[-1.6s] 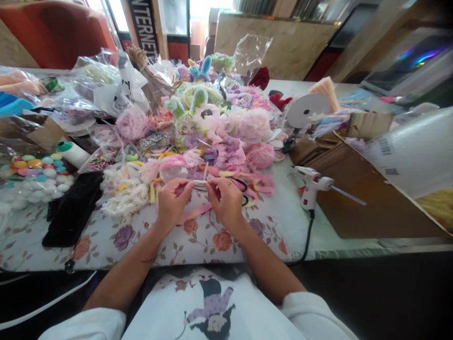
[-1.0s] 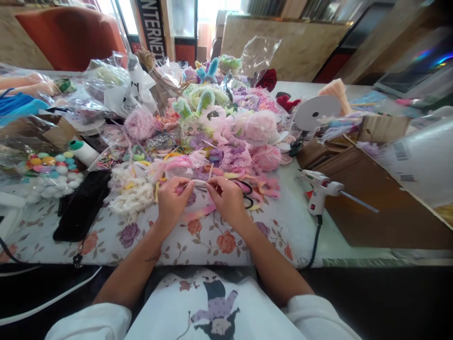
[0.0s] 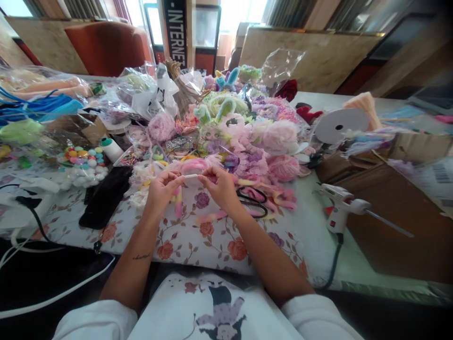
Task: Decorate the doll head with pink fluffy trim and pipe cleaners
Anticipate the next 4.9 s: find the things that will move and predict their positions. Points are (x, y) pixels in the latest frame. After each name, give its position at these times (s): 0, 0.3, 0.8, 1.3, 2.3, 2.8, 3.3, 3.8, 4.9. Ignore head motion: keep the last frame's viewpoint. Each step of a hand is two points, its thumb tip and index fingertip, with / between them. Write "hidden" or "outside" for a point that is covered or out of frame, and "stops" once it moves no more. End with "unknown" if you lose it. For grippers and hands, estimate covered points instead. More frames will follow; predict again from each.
thin white ribbon strip: (190, 177) (190, 176) (193, 172) (202, 183) (216, 198) (214, 186) (219, 175) stops
pink fluffy doll head: (193, 170) (192, 169) (193, 168) (203, 170) (216, 182) (215, 179) (218, 161) stops
left hand: (185, 177)/(179, 182) (185, 174)/(178, 181) (187, 170)/(180, 175) (195, 182)/(191, 187) (208, 195)/(205, 201) (209, 182)/(201, 185) (217, 171)/(210, 176) (217, 178)/(212, 182) (216, 177)/(211, 182)
right hand: (197, 175)/(203, 179) (197, 174)/(202, 179) (199, 171)/(205, 176) (211, 183)/(215, 188) (224, 201)/(228, 208) (220, 191)/(227, 196) (222, 181)/(226, 186) (229, 181)/(234, 186) (228, 177)/(232, 182)

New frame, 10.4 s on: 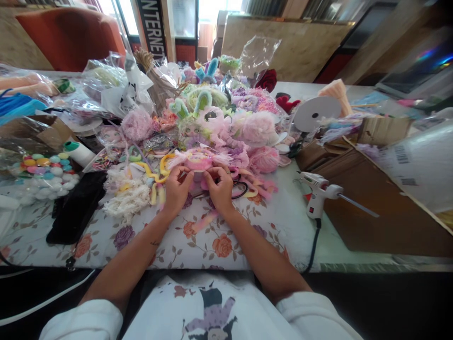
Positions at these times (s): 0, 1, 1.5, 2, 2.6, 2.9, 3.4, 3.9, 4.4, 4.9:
left hand: (193, 172)/(190, 173) (195, 168)/(192, 165) (196, 174)/(193, 168) (198, 176)/(192, 170) (196, 176)/(190, 168) (200, 179)/(191, 168) stops
right hand: (205, 170)/(207, 174) (205, 170)/(210, 171) (209, 175)/(214, 176) (208, 176)/(213, 178) (209, 175)/(214, 179) (210, 175)/(215, 179) (208, 175)/(214, 177) stops

